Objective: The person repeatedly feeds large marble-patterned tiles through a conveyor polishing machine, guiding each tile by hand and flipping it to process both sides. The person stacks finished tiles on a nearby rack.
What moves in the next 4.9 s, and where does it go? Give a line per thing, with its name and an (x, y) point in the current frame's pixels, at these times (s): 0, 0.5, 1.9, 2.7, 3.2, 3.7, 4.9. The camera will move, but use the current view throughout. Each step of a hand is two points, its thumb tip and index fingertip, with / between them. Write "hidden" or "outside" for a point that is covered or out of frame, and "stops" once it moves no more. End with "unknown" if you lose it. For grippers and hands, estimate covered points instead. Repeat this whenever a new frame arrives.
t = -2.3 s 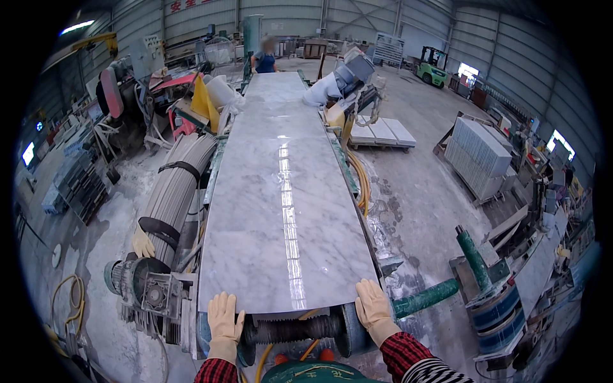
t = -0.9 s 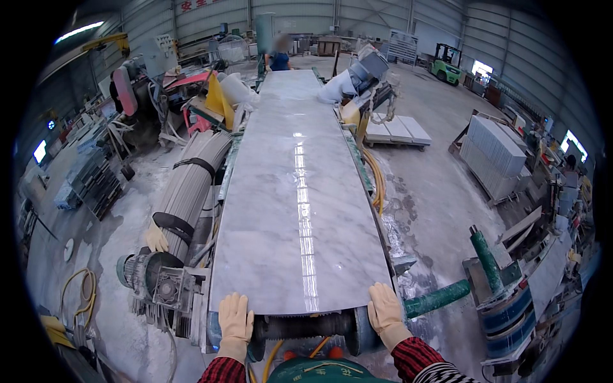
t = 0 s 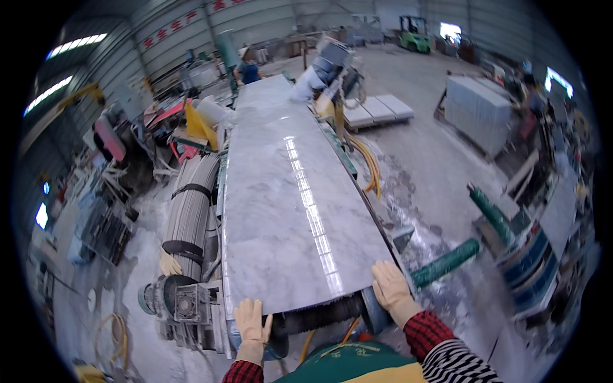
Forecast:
white-grey polished marble tile: (299, 235) (299, 235) (296, 250) (303, 247) (301, 245) (305, 271) (315, 251)
left hand: (270, 318)/(258, 302) (301, 301)/(305, 276) (259, 289)/(274, 262) (261, 290)/(281, 261) (287, 287)/(291, 264) (270, 341)/(267, 331) (258, 313)/(248, 292)
right hand: (376, 282)/(376, 268) (382, 306)/(378, 293) (376, 321)/(372, 305) (375, 312)/(373, 299) (307, 276)/(305, 283) (352, 282)/(347, 284) (364, 255)/(362, 254)

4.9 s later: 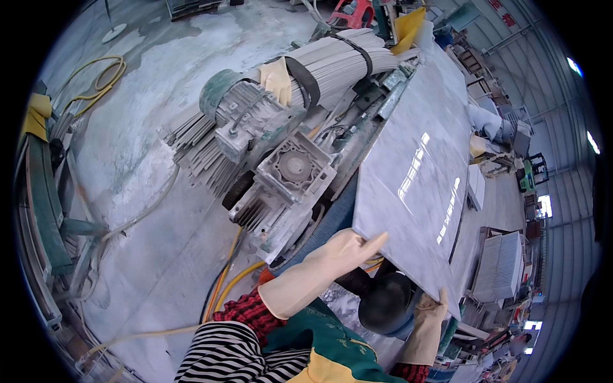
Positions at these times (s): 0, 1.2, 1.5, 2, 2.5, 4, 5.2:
white-grey polished marble tile: (407, 235) (374, 285) (399, 302) (440, 346) (416, 378) outside (441, 381)
left hand: (362, 253)/(379, 231) (380, 241)/(363, 231) (397, 246)/(379, 232) (451, 311)/(438, 299) (428, 355)/(416, 345) (428, 362)/(420, 364) (437, 361)/(432, 362)
right hand: (443, 286)/(438, 281) (363, 324)/(340, 321) (360, 331)/(346, 326) (426, 366)/(423, 360) outside outside outside

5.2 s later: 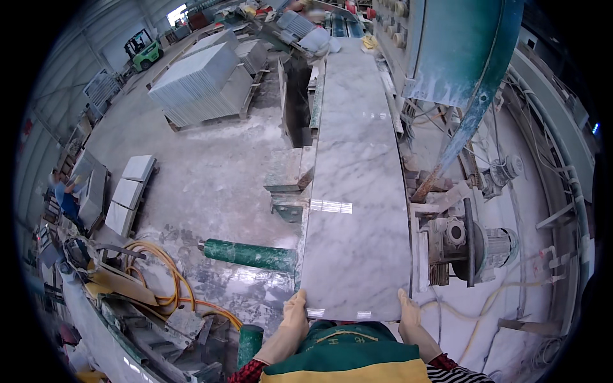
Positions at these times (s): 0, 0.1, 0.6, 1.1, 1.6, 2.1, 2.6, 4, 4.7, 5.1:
white-grey polished marble tile: (355, 228) (356, 223) (359, 219) (353, 221) (340, 233) (345, 246) (348, 259) stops
left hand: (303, 290)/(312, 289) (303, 290)/(312, 289) (305, 290)/(313, 291) (311, 281)/(319, 283) (268, 299)/(277, 296) (260, 312)/(268, 308) (258, 365)/(262, 358) outside outside outside
right hand: (401, 288)/(396, 297) (401, 288)/(392, 297) (402, 288)/(391, 299) (398, 293)/(401, 289) (313, 289)/(305, 275) (322, 281)/(314, 270) (377, 270)/(371, 263) (407, 342)/(407, 334) (352, 322)/(351, 315) (286, 344)/(280, 342)

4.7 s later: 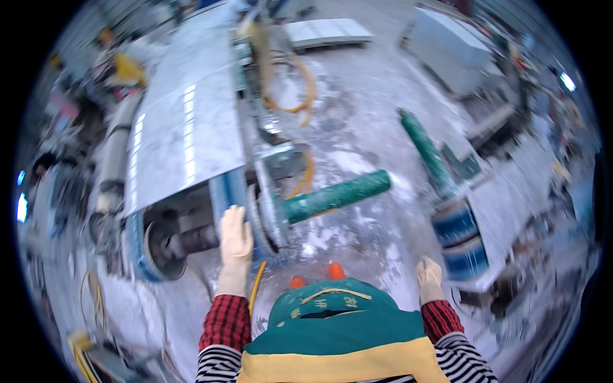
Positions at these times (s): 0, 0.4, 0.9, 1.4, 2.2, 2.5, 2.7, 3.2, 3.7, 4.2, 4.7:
left hand: (247, 226)/(241, 210) (249, 269)/(238, 254) (217, 316)/(210, 313) (198, 320)/(194, 317) (167, 307)/(159, 304) (143, 258)/(133, 252) (142, 231)/(134, 223) (149, 219)/(142, 210) (149, 220)/(141, 212) stops
right hand: (422, 262)/(422, 258) (381, 219)/(379, 213) (339, 211)/(337, 206) (281, 209)/(279, 203) (234, 176)/(233, 161) (237, 174)/(239, 160) (238, 177)/(239, 161) (240, 182)/(240, 167) (238, 185)/(238, 169) (237, 185)/(237, 170) (235, 187)/(234, 172)

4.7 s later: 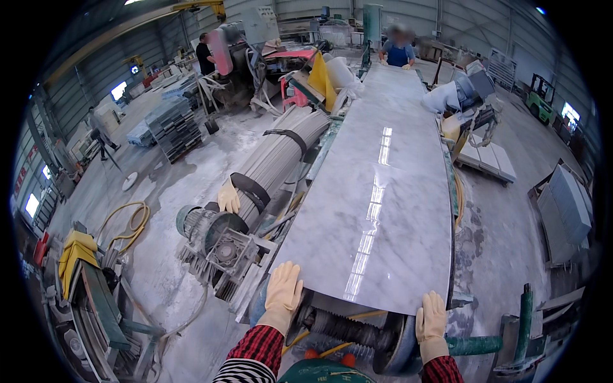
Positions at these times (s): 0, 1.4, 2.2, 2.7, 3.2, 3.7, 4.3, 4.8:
left hand: (301, 282)/(297, 267) (298, 286)/(294, 271) (297, 289)/(293, 274) (296, 291)/(293, 276) (295, 292)/(292, 278) (295, 294)/(292, 279) stops
right hand: (422, 311)/(427, 297) (420, 315)/(426, 302) (419, 318)/(425, 305) (419, 320)/(425, 306) (419, 322)/(425, 308) (418, 323)/(424, 309) stops

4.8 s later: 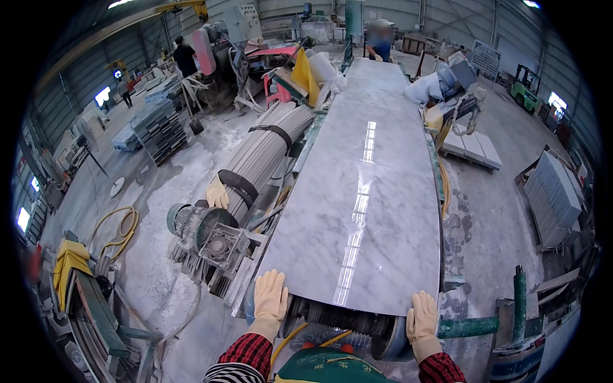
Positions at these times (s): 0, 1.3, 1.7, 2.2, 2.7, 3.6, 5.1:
white-grey polished marble tile: (357, 234) (357, 234) (357, 234) (357, 234) (357, 234) (357, 234) (411, 279)
left hand: (286, 289)/(281, 275) (285, 295)/(280, 280) (285, 297)/(280, 282) (284, 299)/(279, 284) (284, 301)/(278, 285) (326, 309)/(344, 290) (304, 285)/(327, 274)

